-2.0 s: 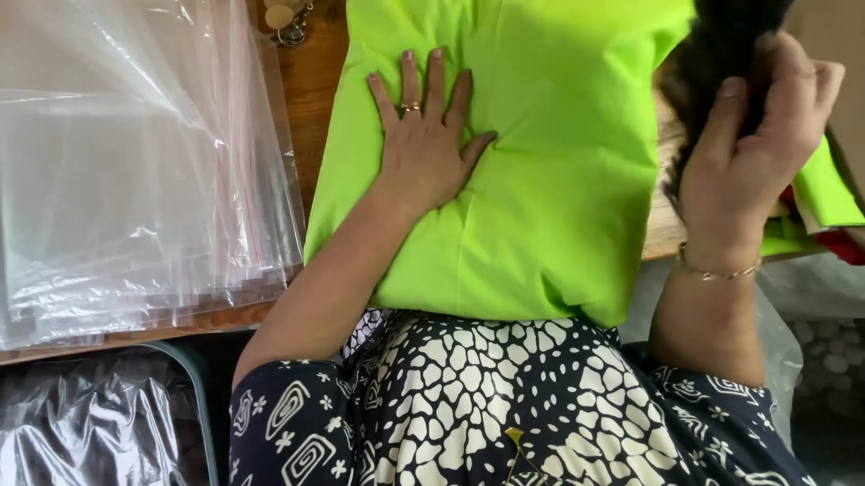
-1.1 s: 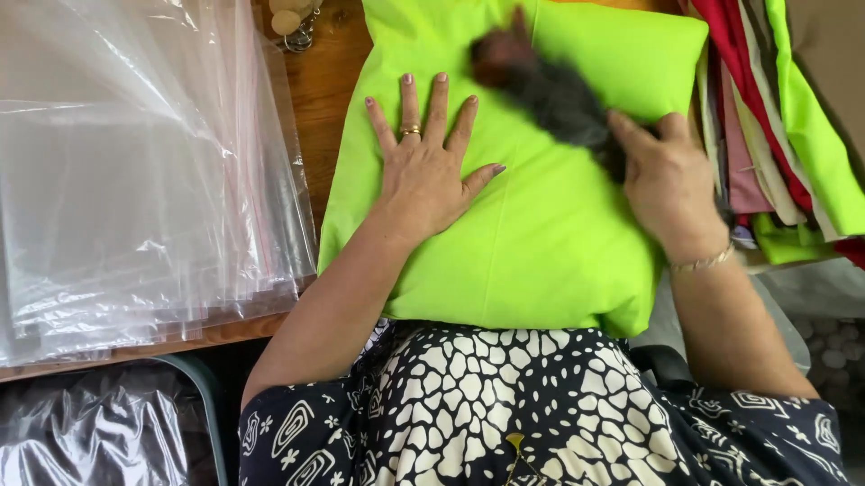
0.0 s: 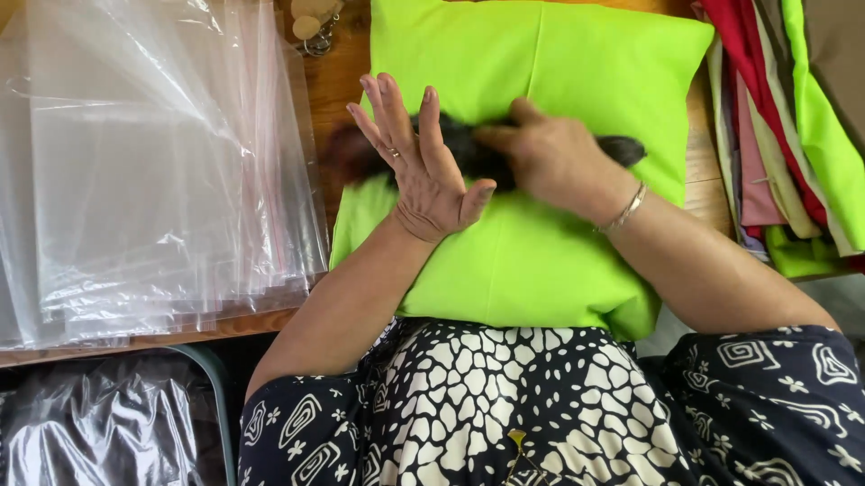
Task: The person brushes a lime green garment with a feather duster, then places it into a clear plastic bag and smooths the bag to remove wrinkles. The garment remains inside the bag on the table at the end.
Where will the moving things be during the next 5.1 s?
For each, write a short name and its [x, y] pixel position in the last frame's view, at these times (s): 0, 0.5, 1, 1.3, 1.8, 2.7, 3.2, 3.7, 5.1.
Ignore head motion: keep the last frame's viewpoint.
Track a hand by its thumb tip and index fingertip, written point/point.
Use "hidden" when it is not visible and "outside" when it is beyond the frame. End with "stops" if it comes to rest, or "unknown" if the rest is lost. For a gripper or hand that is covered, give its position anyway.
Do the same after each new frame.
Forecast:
lime green cushion: [516, 165] [522, 173] [547, 101] [564, 106] [569, 86] [498, 122] [514, 168] [516, 158] [508, 150]
dark feather duster: [473, 151] [651, 109] [727, 46] [607, 131] [606, 155] [732, 123] [603, 161] [609, 72] [702, 69]
left hand: [490, 182]/[427, 91] [465, 134]/[382, 68] [470, 80]/[388, 10] [490, 153]/[483, 105] [527, 190]/[534, 148] [521, 151]/[548, 152] [510, 152]/[498, 147] [519, 194]/[482, 120] [421, 98]/[374, 52]
right hand: [520, 148]/[484, 123] [634, 158]/[658, 115] [669, 50]/[691, 7] [645, 180]/[623, 132] [651, 175]/[636, 139] [712, 151]/[724, 129] [663, 160]/[631, 129] [653, 77]/[615, 43] [581, 100]/[618, 80]

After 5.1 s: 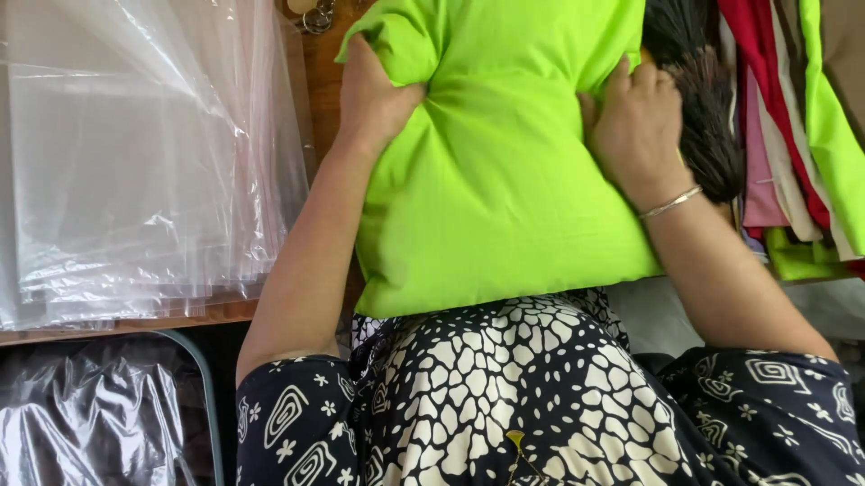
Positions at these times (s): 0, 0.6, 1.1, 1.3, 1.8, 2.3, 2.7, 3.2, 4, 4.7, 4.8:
lime green cushion: [507, 142] [528, 131] [516, 137] [521, 135] [479, 136] [499, 122] [507, 128] [509, 116] [502, 119] [508, 124] [508, 129]
dark feather duster: [696, 94] [696, 94] [696, 94] [696, 94] [696, 94] [696, 94] [696, 94] [696, 94] [696, 94] [706, 71] [756, 23]
left hand: [420, 85]/[371, 35] [442, 65]/[383, 54] [445, 89]/[405, 64] [427, 34]/[387, 30] [463, 77]/[424, 36] [488, 81]/outside [484, 83]/[447, 9] [470, 78]/[434, 8] [466, 77]/[429, 7] [580, 257]/[597, 189] [584, 249]/[600, 187]
right hand: [584, 93]/[622, 74] [649, 125]/[691, 86] [610, 173]/[650, 185] [673, 114]/[687, 108] [509, 59]/[525, 30] [519, 78]/[548, 5] [583, 30]/outside [581, 38]/outside [570, 107]/[610, 55] [733, 52]/[751, 28] [773, 18]/outside

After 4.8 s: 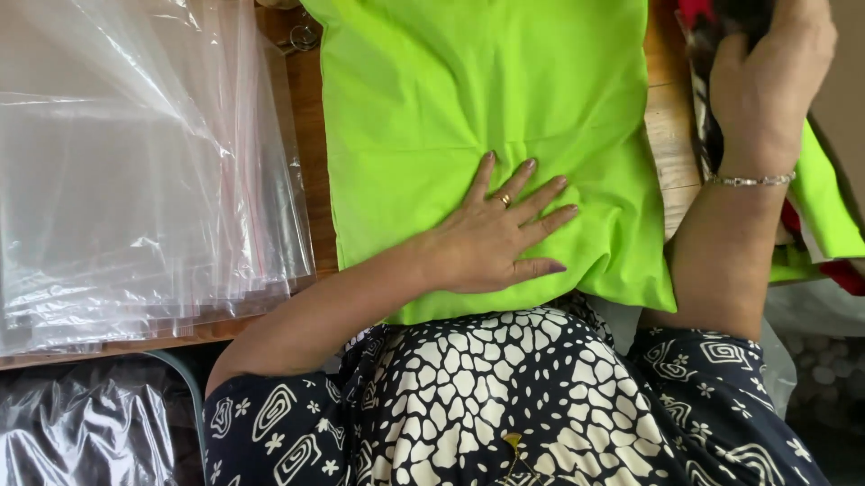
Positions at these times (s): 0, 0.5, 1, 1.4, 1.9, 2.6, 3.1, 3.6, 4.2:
lime green cushion: [489, 146] [493, 155] [496, 157] [485, 153] [494, 153] [501, 149] [451, 164] [504, 164] [488, 146]
dark feather duster: [716, 47] [543, 152] [590, 130] [579, 97] [541, 165] [705, 130] [705, 130] [705, 130] hidden
left hand: [564, 261]/[580, 200] [482, 145]/[440, 70] [503, 168]/[465, 81] [481, 148]/[407, 69] [471, 136]/[412, 68] [471, 122]/[424, 116] [502, 144]/[455, 107] [443, 141]/[467, 105] [338, 108]/[339, 78]
right hand: [741, 36]/outside [581, 176]/[567, 139] [586, 147]/[600, 94] [604, 80]/[596, 59] [580, 175]/[565, 132] [625, 130]/[666, 157] [524, 224]/[499, 153] [570, 120]/[537, 108] [608, 151]/[605, 153]

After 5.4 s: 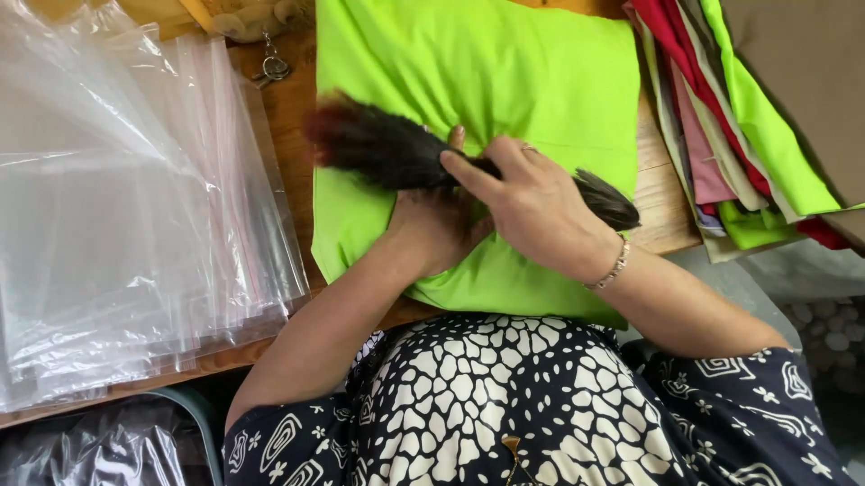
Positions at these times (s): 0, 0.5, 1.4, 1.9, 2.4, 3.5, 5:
dark feather duster: [459, 165] [644, 80] [443, 104] [637, 77] [632, 107] [620, 157] [583, 136]
left hand: [500, 210]/[480, 155] [493, 187]/[461, 127] [411, 118]/[387, 94] [423, 114]/[391, 73] [487, 240]/[447, 123] [456, 266]/[430, 190] [433, 243]/[398, 230]
right hand: [518, 174]/[461, 141] [650, 99]/[656, 62] [489, 110]/[441, 78] [650, 84]/[630, 41] [653, 119]/[647, 81] [639, 172]/[630, 136] [589, 177]/[583, 139]

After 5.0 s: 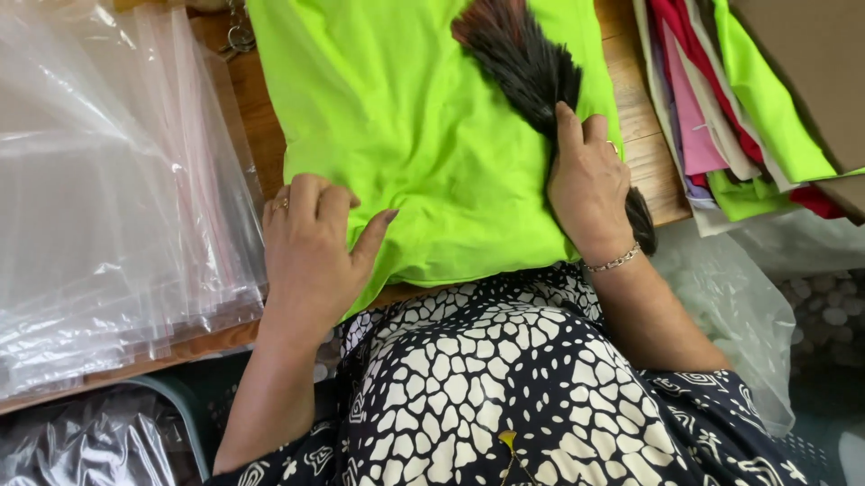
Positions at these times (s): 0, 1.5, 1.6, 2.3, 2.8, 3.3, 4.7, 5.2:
lime green cushion: [443, 128] [435, 136] [434, 131] [436, 134] [439, 117] [438, 128] [409, 147] [421, 238]
dark feather duster: [554, 108] [555, 104] [556, 101] [556, 109] [560, 104] [558, 112] [554, 73] [744, 109]
left hand: [401, 225]/[366, 213] [367, 216]/[348, 216] [375, 226]/[358, 214] [373, 232]/[346, 221] [405, 229]/[391, 206] [364, 250]/[363, 224] [516, 169]/[436, 92] [401, 235]/[418, 268]
right hand: [567, 154]/[560, 113] [570, 153]/[564, 111] [569, 152]/[564, 111] [568, 151]/[565, 113] [570, 150]/[567, 110] [567, 152]/[565, 110] [581, 118]/[573, 108] [749, 130]/[765, 87]

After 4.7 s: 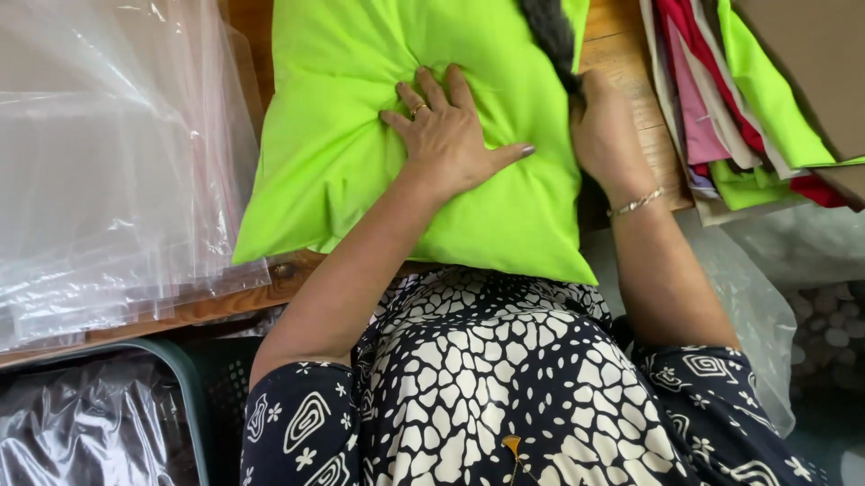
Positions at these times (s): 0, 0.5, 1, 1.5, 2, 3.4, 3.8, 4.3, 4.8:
lime green cushion: [422, 121] [429, 202] [425, 192] [430, 179] [424, 179] [463, 137] [466, 99] [468, 108] [452, 130]
dark feather duster: [565, 61] [742, 72] [496, 161] [540, 49] [494, 20] hidden [562, 5] stops
left hand: [524, 145]/[451, 68] [411, 194]/[426, 225] [432, 267]/[438, 231] [473, 252]/[458, 174] [467, 257]/[448, 178] [350, 82]/[273, 15] [457, 69]/outside [459, 149]/[444, 99] [442, 68]/[406, 12]
right hand: [589, 104]/[582, 95] [751, 103]/[767, 59] [543, 176]/[512, 150] [577, 68]/[546, 51] [530, 26]/[515, 13] [600, 41]/[637, 23] [574, 45]/outside [549, 95]/[573, 43] [469, 51]/outside

